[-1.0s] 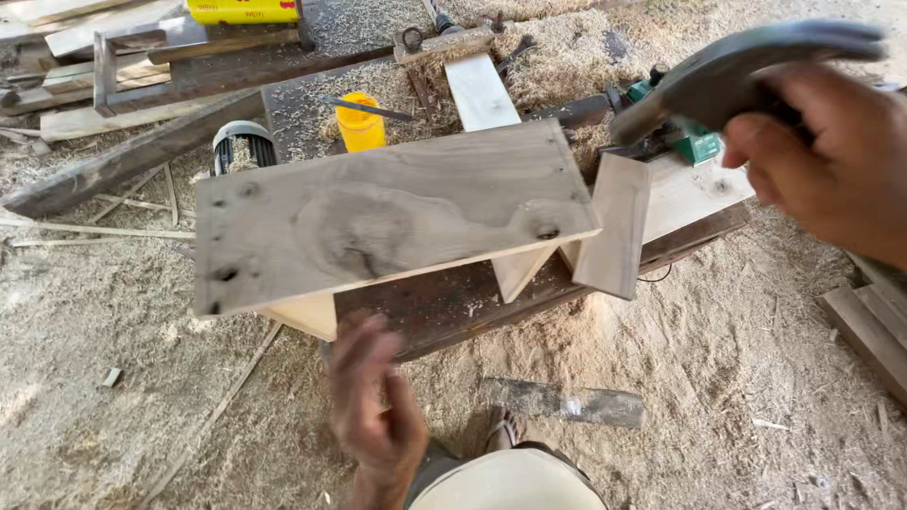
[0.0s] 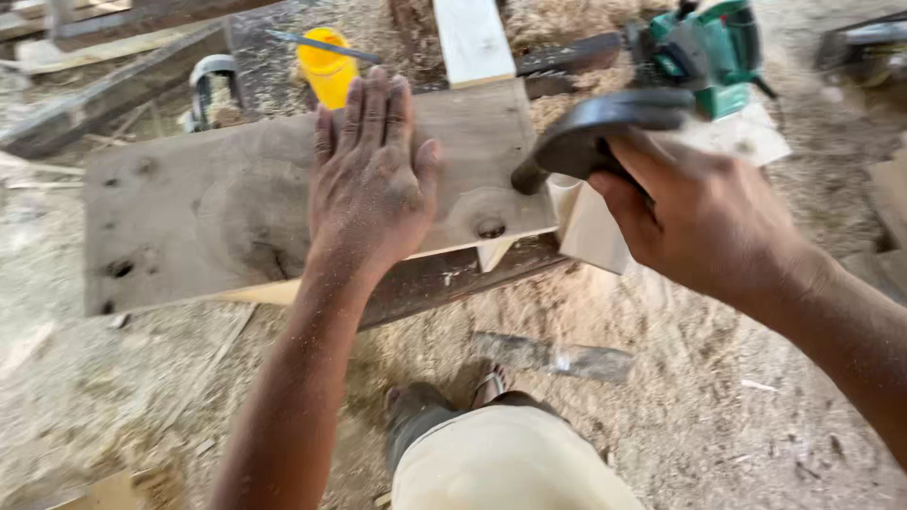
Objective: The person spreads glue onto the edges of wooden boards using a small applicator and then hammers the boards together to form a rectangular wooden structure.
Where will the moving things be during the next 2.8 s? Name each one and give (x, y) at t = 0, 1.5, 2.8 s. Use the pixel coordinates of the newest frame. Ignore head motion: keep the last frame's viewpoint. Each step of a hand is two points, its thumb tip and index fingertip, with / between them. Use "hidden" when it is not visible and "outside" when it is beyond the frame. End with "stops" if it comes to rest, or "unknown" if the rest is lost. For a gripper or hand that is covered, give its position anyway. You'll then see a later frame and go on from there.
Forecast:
claw hammer with black handle: (598, 139) (585, 52) (478, 377)
rectangular wooden board structure: (320, 198) (320, 198) (426, 232)
left hand: (431, 141)/(394, 77) (429, 146)/(386, 78) (302, 331)/(292, 316)
right hand: (631, 182)/(634, 164) (612, 76)/(611, 60) (432, 307)/(433, 287)

